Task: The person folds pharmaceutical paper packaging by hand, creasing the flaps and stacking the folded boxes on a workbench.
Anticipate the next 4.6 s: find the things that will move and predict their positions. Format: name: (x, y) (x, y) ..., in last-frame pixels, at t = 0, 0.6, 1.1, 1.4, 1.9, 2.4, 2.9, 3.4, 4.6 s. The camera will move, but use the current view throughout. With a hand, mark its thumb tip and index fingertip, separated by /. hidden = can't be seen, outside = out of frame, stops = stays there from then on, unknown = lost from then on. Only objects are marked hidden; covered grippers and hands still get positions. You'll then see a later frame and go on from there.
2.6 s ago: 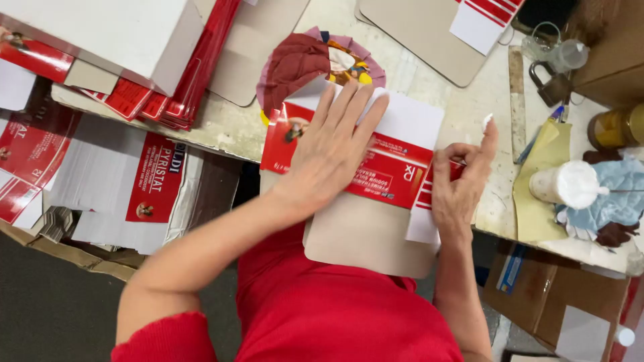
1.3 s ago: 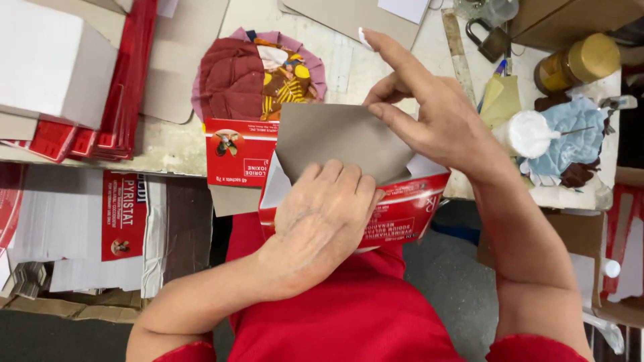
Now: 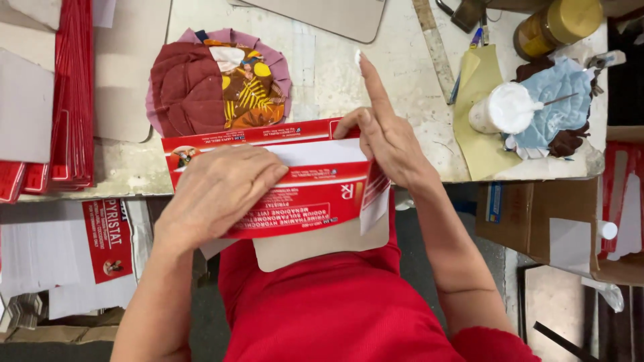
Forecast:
red and white medicine carton: (297, 196) (287, 176) (297, 175) (306, 173) (307, 174) (296, 171) (275, 179) hidden (166, 183)
red and white medicine carton: (327, 12) (327, 12) (327, 12) (327, 12) (327, 12) (327, 12) outside (269, 157) (305, 183)
left hand: (279, 169)/(273, 166) (280, 150)/(276, 108) (307, 168)/(292, 122) (311, 174)/(295, 141) (310, 174)/(291, 137) (308, 162)/(295, 108) (301, 162)/(290, 109) (273, 180)/(261, 143) (241, 170)/(240, 159)
right hand: (363, 109)/(370, 60) (331, 88)/(346, 30) (350, 46)/outside (398, 142)/(439, 65) (387, 139)/(437, 73) (367, 126)/(414, 53) (312, 41)/outside (371, 178)/(378, 100) (387, 115)/(420, 79)

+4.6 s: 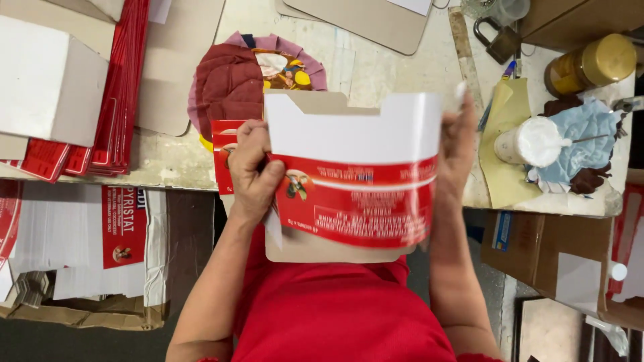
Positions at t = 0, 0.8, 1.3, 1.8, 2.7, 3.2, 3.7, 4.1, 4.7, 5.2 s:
red and white medicine carton: (347, 181) (335, 163) (342, 162) (343, 162) (320, 165) (345, 181) (354, 184) (355, 194) (345, 200) (325, 171)
left hand: (281, 162)/(278, 151) (294, 167)/(257, 109) (314, 174)/(269, 110) (314, 172)/(270, 114) (306, 176)/(271, 135) (336, 107)/(360, 74) (359, 189)/(349, 182) (362, 183)/(361, 176) (357, 175)/(347, 175) (298, 128)/(328, 89)
right hand: (429, 126)/(466, 95) (376, 152)/(432, 95) (455, 122)/(469, 91) (457, 133)/(436, 115) (384, 108)/(385, 68) (449, 138)/(517, 118) (389, 164)/(405, 72) (364, 135)/(326, 60) (453, 131)/(472, 93) (390, 101)/(397, 59)

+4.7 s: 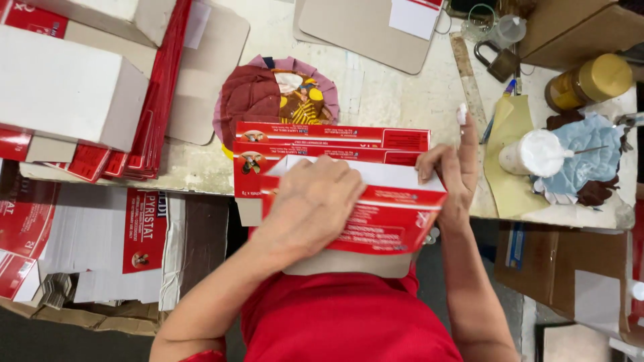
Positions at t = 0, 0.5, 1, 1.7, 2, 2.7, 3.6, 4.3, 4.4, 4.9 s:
red and white medicine carton: (347, 211) (334, 181) (337, 177) hidden hidden (258, 167) stops
red and white medicine carton: (367, 28) (367, 28) (358, 20) (318, 158) (314, 169) (354, 184) (334, 176) (353, 176) (355, 177) (359, 178)
left hand: (358, 188)/(349, 188) (304, 146)/(332, 111) (310, 144)/(331, 112) (305, 169)/(300, 150) (187, 135)/(233, 98) (274, 154)/(284, 144) (261, 148)/(246, 108) (331, 179)/(285, 121) (332, 180)/(286, 121) (327, 182)/(285, 127)
right hand: (448, 148)/(464, 114) (390, 122)/(395, 84) (367, 60)/outside (358, 182)/(393, 123) (344, 192)/(380, 136) (461, 124)/(496, 83) (366, 168)/(423, 114) (512, 166)/(515, 136) (553, 187)/(539, 160) (457, 144)/(453, 127)

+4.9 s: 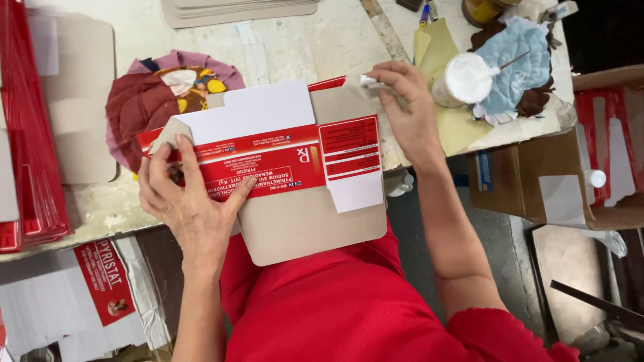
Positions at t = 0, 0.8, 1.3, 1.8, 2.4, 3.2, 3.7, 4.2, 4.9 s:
red and white medicine carton: (282, 171) (271, 174) (256, 179) (259, 189) (251, 204) (276, 219) (260, 196) (254, 191) hidden
red and white medicine carton: (241, 7) (241, 7) (241, 7) (241, 7) (241, 7) (241, 7) (241, 7) outside (251, 169)
left hand: (257, 183)/(183, 142) (249, 180)/(189, 173) (244, 186)/(178, 178) (211, 138)/(210, 74) (262, 204)/(243, 202) (284, 200)/(274, 190) (220, 155)/(204, 125) (228, 158)/(215, 117) (215, 187)/(197, 154)
right hand: (378, 98)/(367, 81) (262, 129)/(228, 114) (285, 109)/(262, 94) (348, 123)/(400, 82) (302, 189)/(276, 103) (314, 162)/(265, 108) (300, 116)/(281, 83) (236, 25)/outside (306, 183)/(311, 100)

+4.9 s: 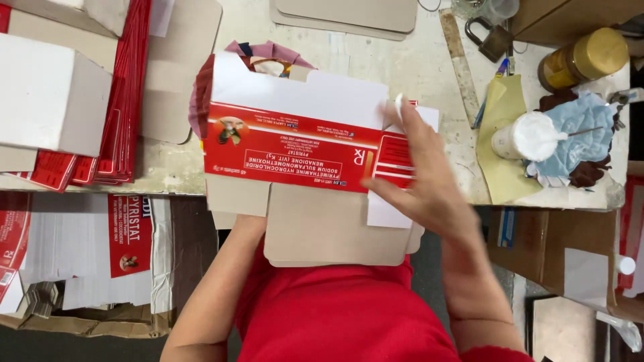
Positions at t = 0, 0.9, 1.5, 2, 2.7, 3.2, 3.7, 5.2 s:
red and white medicine carton: (317, 161) (317, 178) (312, 177) (345, 175) (349, 167) (349, 169) (341, 164) (326, 200)
left hand: (274, 169)/(267, 134) (218, 161)/(234, 128) (199, 154)/(203, 129) (317, 178)/(256, 119) (321, 173)/(280, 115) (317, 174)/(269, 121) (314, 170)/(262, 135) (332, 176)/(316, 160)
right hand: (368, 188)/(402, 113) (427, 111)/(463, 52) (375, 159)/(446, 91) (393, 144)/(460, 91) (576, 167)/(548, 143) (454, 127)/(442, 110) (456, 106)/(459, 99) (372, 177)/(392, 112)

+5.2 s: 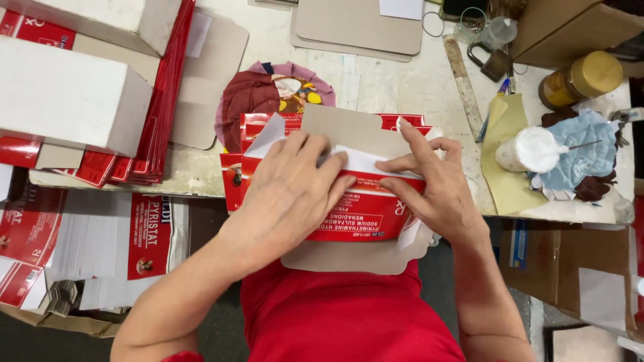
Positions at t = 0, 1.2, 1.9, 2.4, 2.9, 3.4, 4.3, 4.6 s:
red and white medicine carton: (342, 196) (360, 201) (367, 210) (336, 194) (340, 187) (341, 188) hidden hidden
red and white medicine carton: (359, 23) (359, 23) (359, 23) (359, 23) (349, 32) (336, 28) (316, 180) (348, 181)
left hand: (349, 177)/(334, 162) (378, 205)/(361, 208) (384, 192)/(373, 185) (321, 156)/(316, 152) (341, 164)/(328, 114) (339, 169)/(331, 121) (190, 153)/(238, 126) (255, 155)/(275, 151)
right hand: (383, 184)/(402, 125) (367, 160)/(329, 83) (414, 167)/(394, 105) (404, 138)/(423, 100) (353, 60)/(369, 19) (402, 85)/(416, 31) (371, 135)/(404, 79) (454, 123)/(488, 77)

